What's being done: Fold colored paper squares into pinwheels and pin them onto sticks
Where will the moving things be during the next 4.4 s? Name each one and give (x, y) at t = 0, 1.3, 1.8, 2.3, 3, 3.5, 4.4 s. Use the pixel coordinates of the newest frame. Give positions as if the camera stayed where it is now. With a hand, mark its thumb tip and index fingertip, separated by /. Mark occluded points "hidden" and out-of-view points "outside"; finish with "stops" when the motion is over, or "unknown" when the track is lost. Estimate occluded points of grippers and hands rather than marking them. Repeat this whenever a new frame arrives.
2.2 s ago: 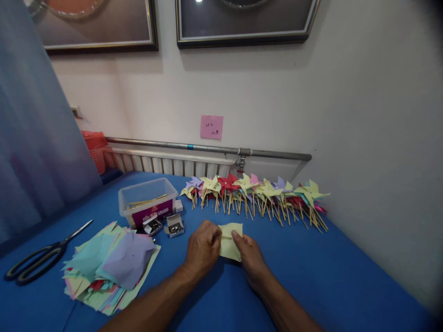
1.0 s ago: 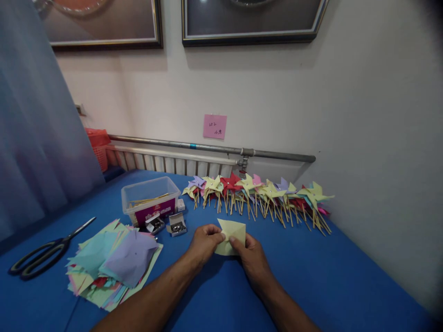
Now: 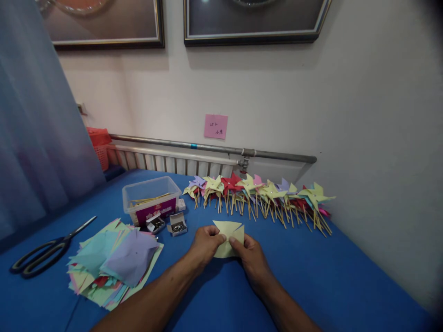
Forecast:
pale yellow pinwheel paper: (228, 239) (231, 248) (229, 248) (230, 250) stops
left hand: (229, 236)/(221, 240) (228, 246)/(225, 246) (228, 244)/(222, 243) (228, 247)/(224, 246) (232, 247)/(226, 246) (231, 247)/(225, 246) (236, 244)/(226, 247)
right hand: (229, 235)/(224, 231) (234, 233)/(241, 238) (234, 234)/(230, 237) (231, 235)/(229, 231) stops

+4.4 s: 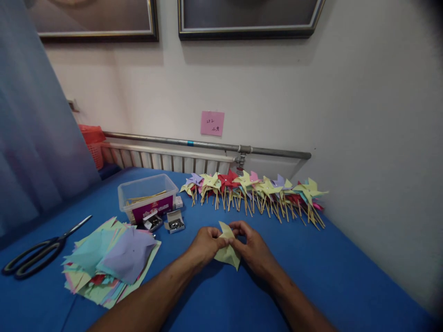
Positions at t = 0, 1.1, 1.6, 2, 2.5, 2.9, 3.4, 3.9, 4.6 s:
pale yellow pinwheel paper: (227, 246) (228, 246) (225, 241) (221, 235) stops
left hand: (233, 239)/(222, 242) (228, 242)/(224, 242) (223, 235)/(220, 234) (219, 231)/(215, 228) (220, 231)/(215, 229) (219, 231)/(214, 228) (224, 234)/(220, 234) unknown
right hand: (229, 237)/(227, 226) (229, 238)/(225, 229) (232, 227)/(230, 219) (231, 236)/(226, 223) (228, 242)/(226, 239) (229, 232)/(228, 235) (228, 232)/(231, 241) (227, 235)/(232, 246) (226, 236)/(230, 244)

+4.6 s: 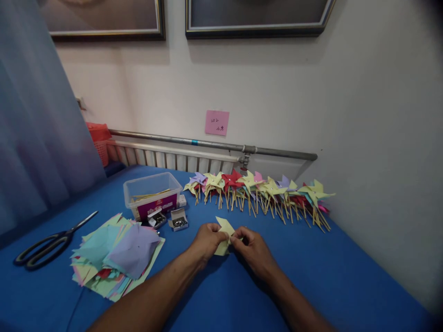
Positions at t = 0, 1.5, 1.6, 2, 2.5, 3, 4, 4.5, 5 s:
pale yellow pinwheel paper: (226, 234) (221, 226) (221, 226) (221, 226) (222, 225) (223, 224) stops
left hand: (229, 236)/(225, 236) (223, 227)/(216, 224) (223, 227)/(215, 224) (222, 227)/(214, 226) (222, 228)/(215, 225) (223, 228)/(217, 226) (225, 232)/(218, 234) stops
right hand: (231, 236)/(234, 244) (219, 244)/(219, 244) (220, 243)/(219, 244) (220, 242)/(219, 244) (221, 240)/(221, 245) (227, 230)/(227, 242) (227, 234)/(230, 246) (226, 234)/(228, 245) (226, 234)/(227, 245)

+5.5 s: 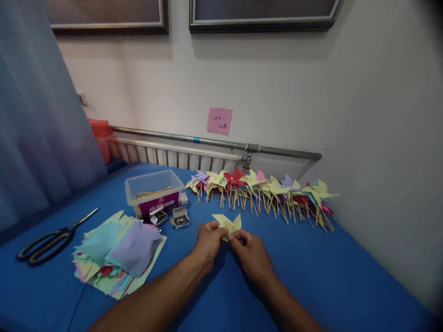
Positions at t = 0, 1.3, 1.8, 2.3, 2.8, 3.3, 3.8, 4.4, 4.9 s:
pale yellow pinwheel paper: (228, 226) (236, 233) stops
left hand: (230, 230)/(221, 232) (236, 235)/(232, 235) (236, 234)/(230, 237) (234, 235)/(229, 237) (233, 234)/(228, 236) (219, 219)/(219, 222) (182, 219)/(182, 220) (181, 218)/(184, 220) (183, 213)/(183, 214)
right hand: (229, 234)/(231, 244) (233, 233)/(230, 229) (234, 233)/(234, 233) (235, 233)/(232, 231) (234, 233)/(235, 232) (237, 230)/(235, 228) stops

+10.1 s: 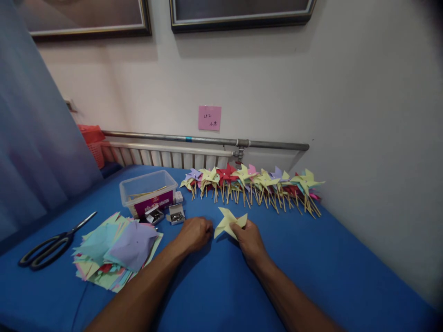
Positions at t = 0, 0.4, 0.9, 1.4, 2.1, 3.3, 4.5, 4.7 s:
left hand: (207, 233)/(211, 235) (202, 230)/(206, 232) (204, 232)/(208, 234) (204, 225)/(207, 228) (224, 226)/(225, 228) (224, 225)/(222, 227) stops
right hand: (230, 221)/(230, 221) (230, 221)/(229, 220) (230, 222)/(230, 221) (230, 221)/(229, 220) (225, 222)/(225, 223) (223, 224)/(224, 224) stops

